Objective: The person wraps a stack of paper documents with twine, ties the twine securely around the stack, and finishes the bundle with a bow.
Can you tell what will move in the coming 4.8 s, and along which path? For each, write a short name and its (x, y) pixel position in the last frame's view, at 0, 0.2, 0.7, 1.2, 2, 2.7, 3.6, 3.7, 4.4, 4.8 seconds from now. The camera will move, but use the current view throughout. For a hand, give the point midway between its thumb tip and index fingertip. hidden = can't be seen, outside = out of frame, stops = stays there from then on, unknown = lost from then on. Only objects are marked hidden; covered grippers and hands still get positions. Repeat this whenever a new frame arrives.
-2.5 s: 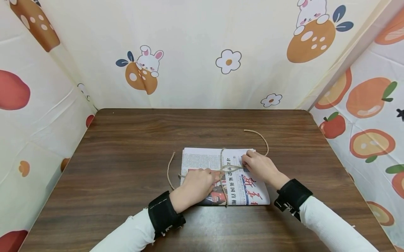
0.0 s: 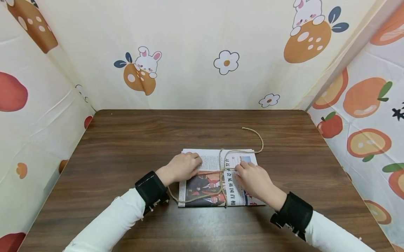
stack of folded newspapers: (222, 177) (221, 177) (221, 174) (221, 168) (217, 167) (215, 167) stops
length of jute twine: (222, 171) (222, 171) (221, 166) (219, 160) (216, 158) (212, 160) stops
left hand: (199, 169) (197, 166) (194, 165) (190, 166) (189, 184) (194, 197) (196, 174) (195, 165) (193, 154) (188, 151)
right hand: (237, 174) (238, 183) (238, 178) (236, 166) (228, 156) (222, 154) (227, 156) (229, 158) (234, 163) (235, 160)

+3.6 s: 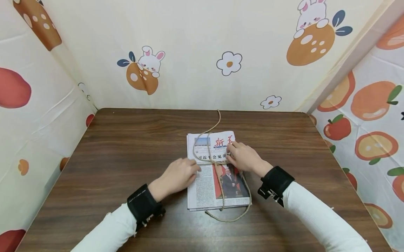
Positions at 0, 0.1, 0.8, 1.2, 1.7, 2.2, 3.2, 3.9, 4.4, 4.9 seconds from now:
left hand: (198, 174) (197, 166) (195, 154) (190, 151) (187, 159) (186, 163) (190, 162) (195, 162) (197, 163) (200, 163)
right hand: (228, 156) (230, 159) (236, 164) (236, 160) (239, 158) (242, 159) (246, 156) (247, 147) (235, 138) (220, 142)

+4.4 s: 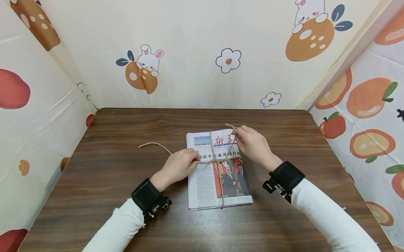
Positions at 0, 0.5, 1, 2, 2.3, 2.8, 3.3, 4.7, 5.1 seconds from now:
length of jute twine: (216, 160) (216, 159) (214, 158) (214, 158) (212, 159) (208, 160) stops
left hand: (197, 163) (199, 162) (199, 163) (199, 160) (196, 156) (184, 150) (166, 140) (211, 135) (194, 141)
right hand: (235, 137) (220, 141) (216, 145) (222, 140) (217, 144) (217, 149) (218, 150) (219, 154) (218, 151)

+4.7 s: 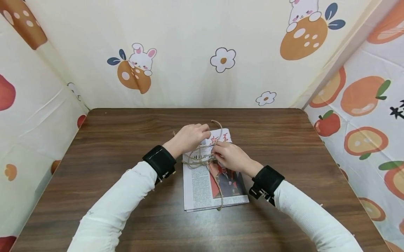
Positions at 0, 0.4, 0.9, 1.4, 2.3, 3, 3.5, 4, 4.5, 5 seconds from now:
left hand: (206, 136) (189, 142) (186, 155) (183, 157) (184, 156) (185, 155) (184, 156) (186, 155) (187, 154) (182, 153)
right hand: (214, 156) (213, 153) (212, 145) (210, 143) (205, 149) (206, 150) (204, 152) (208, 151) (214, 147) (228, 142)

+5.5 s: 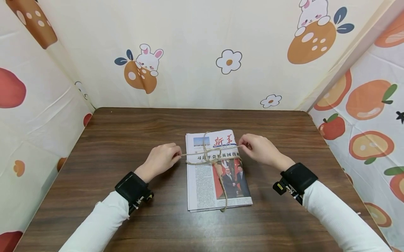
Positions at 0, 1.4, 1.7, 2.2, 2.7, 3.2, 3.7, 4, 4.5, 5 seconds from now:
length of jute twine: (211, 159) (213, 159) (213, 160) (213, 161) (213, 161) (213, 162) (213, 163) (212, 165) stops
left hand: (179, 158) (153, 167) (150, 169) (149, 170) (171, 166) (196, 164) (197, 165) (196, 167) (194, 164) (191, 160)
right hand: (241, 147) (258, 152) (260, 154) (259, 155) (242, 157) (225, 161) (226, 163) (227, 164) (227, 164) (234, 158)

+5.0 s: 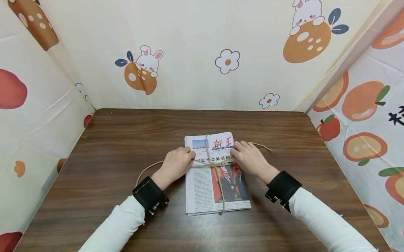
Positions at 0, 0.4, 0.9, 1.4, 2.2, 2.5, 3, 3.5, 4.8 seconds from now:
left hand: (192, 159) (199, 158) (209, 158) (211, 162) (212, 163) (212, 163) (212, 162) (211, 158) (205, 153)
right hand: (234, 156) (235, 151) (235, 148) (228, 146) (216, 143) (216, 147) (218, 150) (218, 159) (220, 163)

